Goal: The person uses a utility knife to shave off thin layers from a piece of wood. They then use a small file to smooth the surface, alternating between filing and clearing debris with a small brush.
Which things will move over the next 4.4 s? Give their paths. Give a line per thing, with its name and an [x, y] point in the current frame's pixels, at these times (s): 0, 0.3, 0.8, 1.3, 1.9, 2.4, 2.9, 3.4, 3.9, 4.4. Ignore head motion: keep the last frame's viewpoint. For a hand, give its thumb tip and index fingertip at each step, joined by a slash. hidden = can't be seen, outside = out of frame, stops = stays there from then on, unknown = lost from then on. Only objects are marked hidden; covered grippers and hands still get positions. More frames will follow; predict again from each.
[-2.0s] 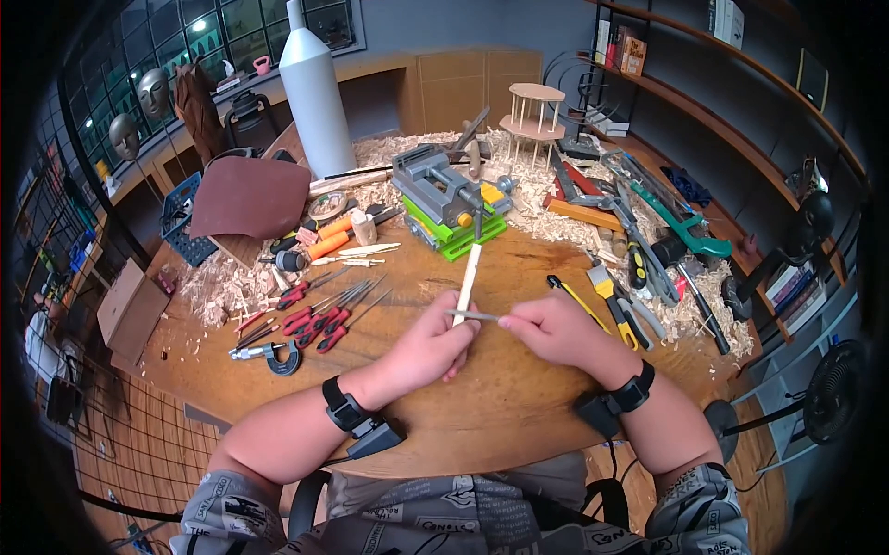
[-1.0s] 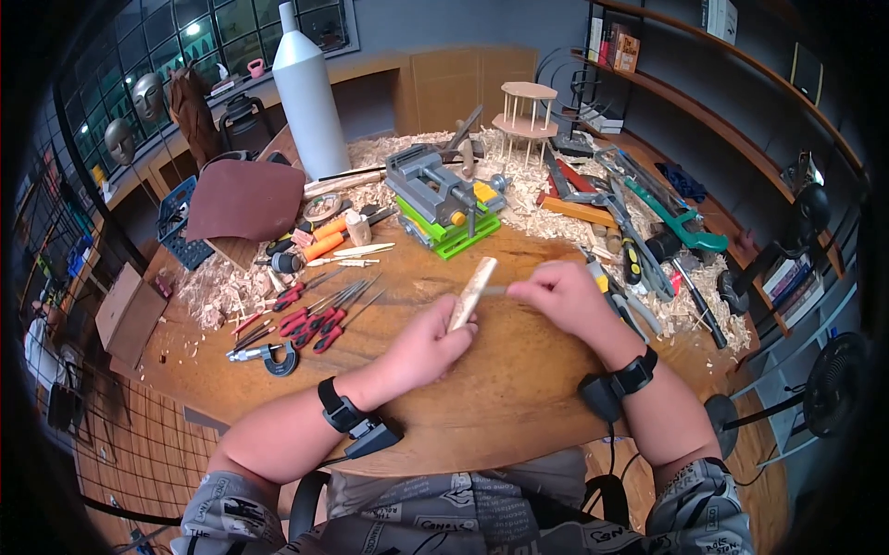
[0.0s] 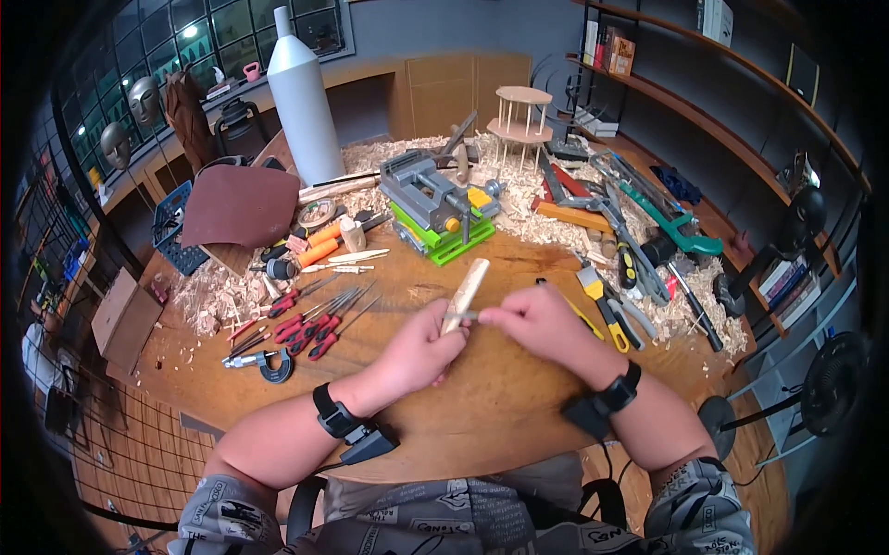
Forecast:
small pale wooden stick: [464, 297] [463, 294] [473, 319] [454, 330] [464, 333] [470, 340] [468, 338] [476, 341] stops
small flat file with red handle: [476, 318] [504, 271] [520, 270] [488, 310] [497, 324] [492, 340] [508, 332] [508, 335] [507, 337] [519, 333]
left hand: [463, 329]/[463, 327] [465, 333]/[468, 330] [475, 346]/[484, 331] [477, 346]/[467, 336] [489, 347]/[483, 352] [494, 353]/[485, 361] [497, 351]/[474, 361] [501, 358]/[479, 362] stops
right hand: [496, 293]/[524, 312] [515, 281]/[527, 298] [528, 279]/[534, 298] [502, 317]/[505, 318] [510, 325]/[529, 337] [502, 339]/[532, 344] [517, 332]/[544, 342] [520, 333]/[546, 346] stops

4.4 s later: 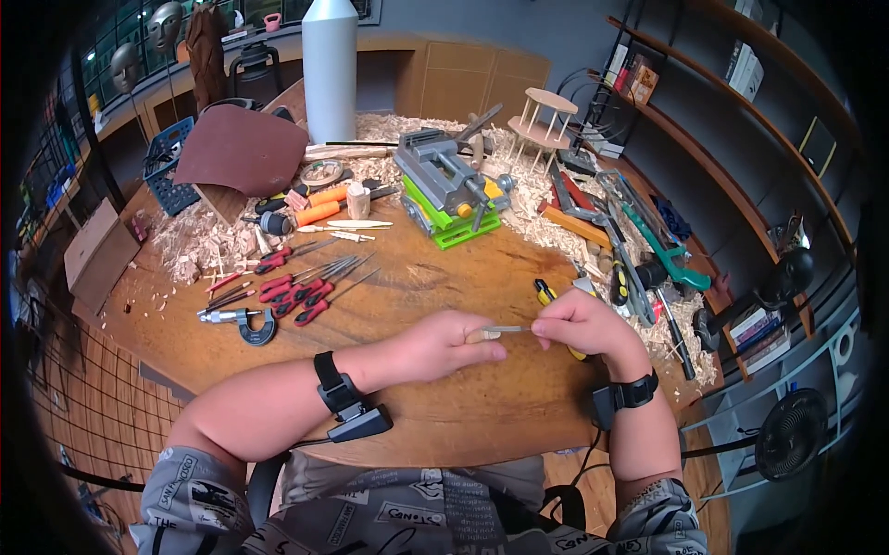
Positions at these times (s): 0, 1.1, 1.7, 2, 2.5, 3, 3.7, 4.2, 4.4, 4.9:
small pale wooden stick: [481, 336] [493, 327] [495, 328] [493, 326] [487, 325] [488, 325] [463, 302] [484, 316] [479, 329] [468, 322]
small flat file with red handle: [522, 329] [514, 322] [517, 326] [519, 329] [529, 328] [520, 327] [531, 257] [516, 286] [495, 311] [505, 323]
left hand: [504, 357]/[479, 356] [500, 349]/[491, 341] [503, 350]/[490, 343] [501, 350]/[491, 342] [494, 348]/[485, 341] [496, 348]/[487, 341] [471, 307]/[472, 296] [478, 335]/[472, 307] [487, 348]/[491, 316] [485, 333]/[497, 325]
right hand: [530, 331]/[545, 348] [527, 324]/[532, 344] [530, 327]/[537, 347] [530, 331]/[537, 349] [535, 329]/[544, 348] [530, 328]/[538, 349] [541, 272]/[534, 290] [513, 318]/[509, 304] [493, 335]/[494, 320] [517, 325]/[524, 328]

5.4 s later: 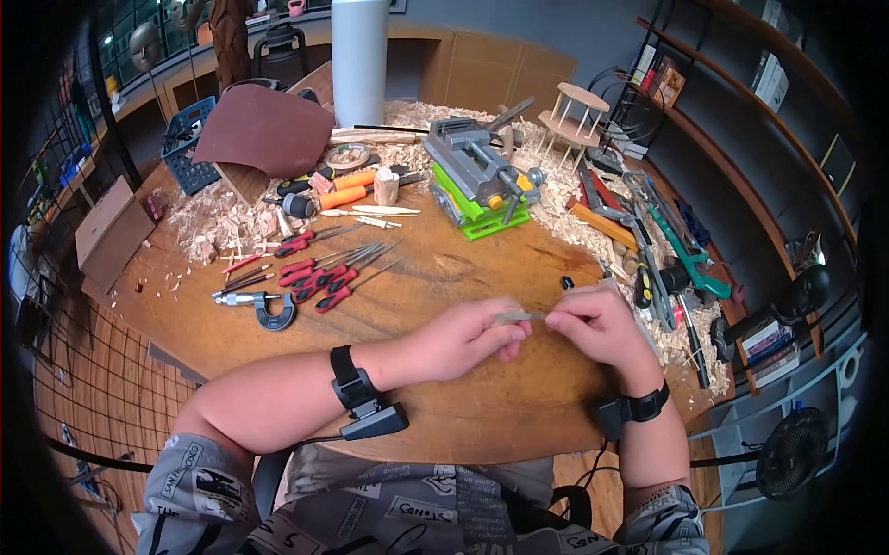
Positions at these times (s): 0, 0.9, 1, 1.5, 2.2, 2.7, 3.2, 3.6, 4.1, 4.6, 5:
small flat file with red handle: [535, 316] [565, 292] [563, 298] [538, 315] [554, 317] [552, 319] [543, 327] [556, 324] [551, 311] [546, 314] [564, 319]
left hand: [518, 331]/[523, 335] [523, 332]/[520, 330] [521, 332]/[516, 329] [526, 344]/[520, 328] [527, 340]/[516, 334] [530, 345]/[520, 336] [529, 342]/[520, 332] [529, 343]/[517, 329] [511, 321]/[500, 317] [519, 333]/[517, 336] [526, 340]/[518, 336]
right hand: [551, 320]/[560, 326] [571, 304]/[573, 317] [573, 302]/[574, 318] [555, 321]/[564, 341] [563, 322]/[578, 335] [566, 322]/[586, 332] [561, 330]/[584, 336] [566, 327]/[587, 332] [567, 314]/[576, 323] [562, 320]/[576, 328] [569, 324]/[579, 331]

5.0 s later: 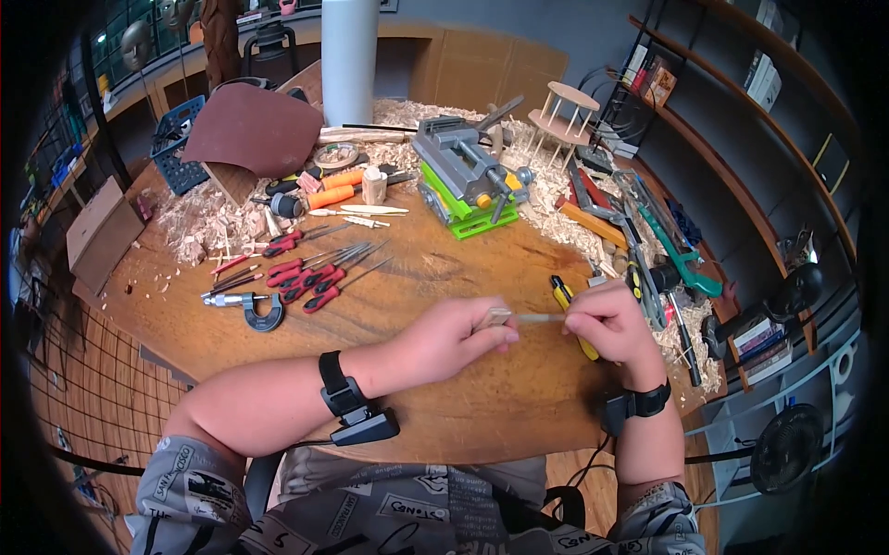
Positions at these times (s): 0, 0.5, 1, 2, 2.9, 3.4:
small pale wooden stick: [495, 318] [501, 323] [493, 321] [496, 325] [435, 280] [486, 326]
small flat file with red handle: [553, 318] [547, 305] [538, 312] [533, 317] [536, 290] [511, 285]
left hand: [514, 339]/[507, 336] [516, 343]/[510, 343] [513, 337]/[513, 337] [517, 347]/[517, 342] [461, 250]/[463, 258] [499, 300]/[514, 297]
right hand: [558, 323]/[568, 330] [558, 314]/[564, 321] [556, 313]/[549, 306] [552, 318]/[554, 316] [556, 293]/[552, 294] [521, 308]/[531, 297]

